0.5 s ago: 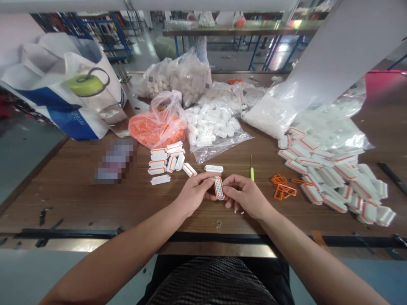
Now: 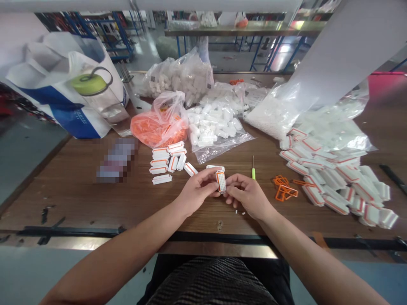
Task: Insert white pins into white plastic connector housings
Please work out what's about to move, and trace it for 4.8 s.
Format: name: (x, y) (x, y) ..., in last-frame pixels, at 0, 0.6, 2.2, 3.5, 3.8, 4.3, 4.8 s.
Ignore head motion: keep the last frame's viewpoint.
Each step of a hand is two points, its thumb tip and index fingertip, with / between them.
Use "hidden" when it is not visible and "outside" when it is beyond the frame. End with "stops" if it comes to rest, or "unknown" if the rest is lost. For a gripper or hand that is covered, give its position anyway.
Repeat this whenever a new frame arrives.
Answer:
white connector housing with orange seal: (221, 181) (223, 187) (193, 170) hidden hidden hidden hidden
clear zip bag of white housings: (216, 128) (216, 128) (211, 127) (215, 128) (221, 117) (222, 111) (218, 119)
left hand: (220, 183)/(223, 170) (221, 186)/(230, 177) (193, 168)/(197, 168) (194, 99)/(197, 99) (204, 73)/(206, 78) (194, 75)/(196, 79) unknown
right hand: (223, 189)/(225, 186) (229, 181)/(227, 187) (235, 138)/(227, 140) (240, 117)/(238, 118) (247, 115)/(244, 117) (250, 106)/(248, 110) (241, 121)/(242, 123)

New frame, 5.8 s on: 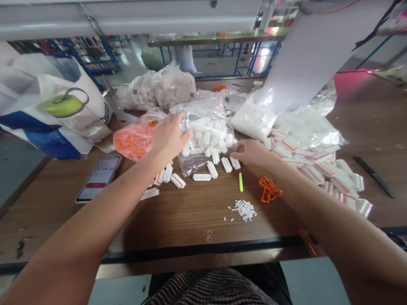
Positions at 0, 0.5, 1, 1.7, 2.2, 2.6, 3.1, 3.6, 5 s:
white perforated connector housing: hidden (211, 203) (212, 215) (207, 209) (207, 217) (209, 222) (204, 225) (204, 224) (211, 219)
left hand: (189, 132)/(186, 118) (195, 211)/(197, 197) (209, 224)/(213, 211) (204, 215)/(206, 205) (203, 224)/(202, 211) (205, 225)/(206, 220) (206, 228)/(205, 222) (206, 226)/(206, 221) (205, 225)/(206, 218)
right hand: (233, 154)/(236, 153) (217, 201)/(211, 201) (225, 216)/(217, 207) (263, 207)/(260, 209) (258, 214)/(255, 215) (222, 220)/(220, 226) (207, 220)/(207, 228) (208, 223)/(200, 224) (256, 211)/(255, 214)

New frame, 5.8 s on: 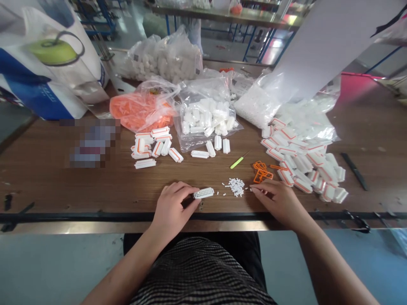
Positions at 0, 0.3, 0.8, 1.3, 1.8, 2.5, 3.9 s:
right hand: (253, 188)/(249, 190) (250, 189)/(251, 193) (200, 192)/(200, 198) (202, 192)/(201, 198) (202, 195)/(200, 201) (249, 185)/(248, 190) (251, 193)/(248, 196)

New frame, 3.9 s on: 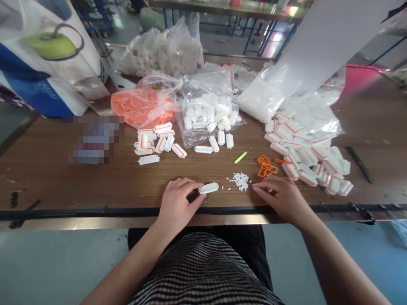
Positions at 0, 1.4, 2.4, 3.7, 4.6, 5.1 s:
white perforated connector housing: (209, 188) (209, 189) (208, 188) (202, 193) (208, 188) (207, 188)
right hand: (255, 187)/(253, 191) (206, 196)/(199, 195) (257, 181)/(253, 184) (205, 189)/(204, 194) (249, 177)/(248, 182) (257, 178)/(255, 182)

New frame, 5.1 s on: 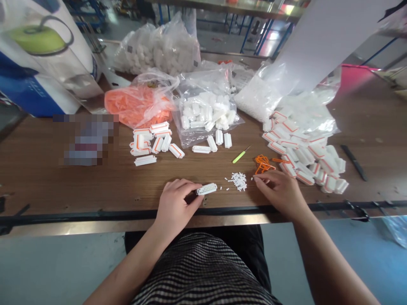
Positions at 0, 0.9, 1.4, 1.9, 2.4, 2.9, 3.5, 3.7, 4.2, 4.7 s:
right hand: (256, 178)/(253, 182) (204, 188)/(205, 194) (205, 190)/(203, 195) (224, 186)/(219, 187) (247, 185)/(246, 191) (249, 187)/(248, 191) (211, 188)/(211, 195) (208, 188)/(209, 195) (209, 191)/(206, 195) (247, 183)/(246, 188)

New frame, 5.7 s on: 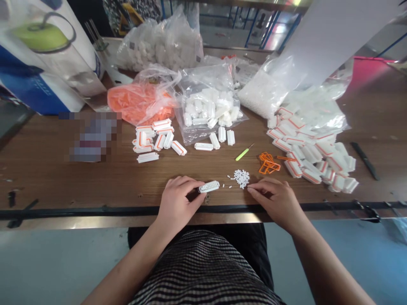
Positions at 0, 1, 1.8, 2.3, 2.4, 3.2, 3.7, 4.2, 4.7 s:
right hand: (249, 187)/(248, 192) (213, 187)/(208, 190) (244, 185)/(243, 190) (237, 186)/(238, 193) (229, 186)/(230, 194) (213, 184)/(210, 188) (213, 186)/(210, 189) (249, 182)/(247, 185) (251, 189)/(245, 191)

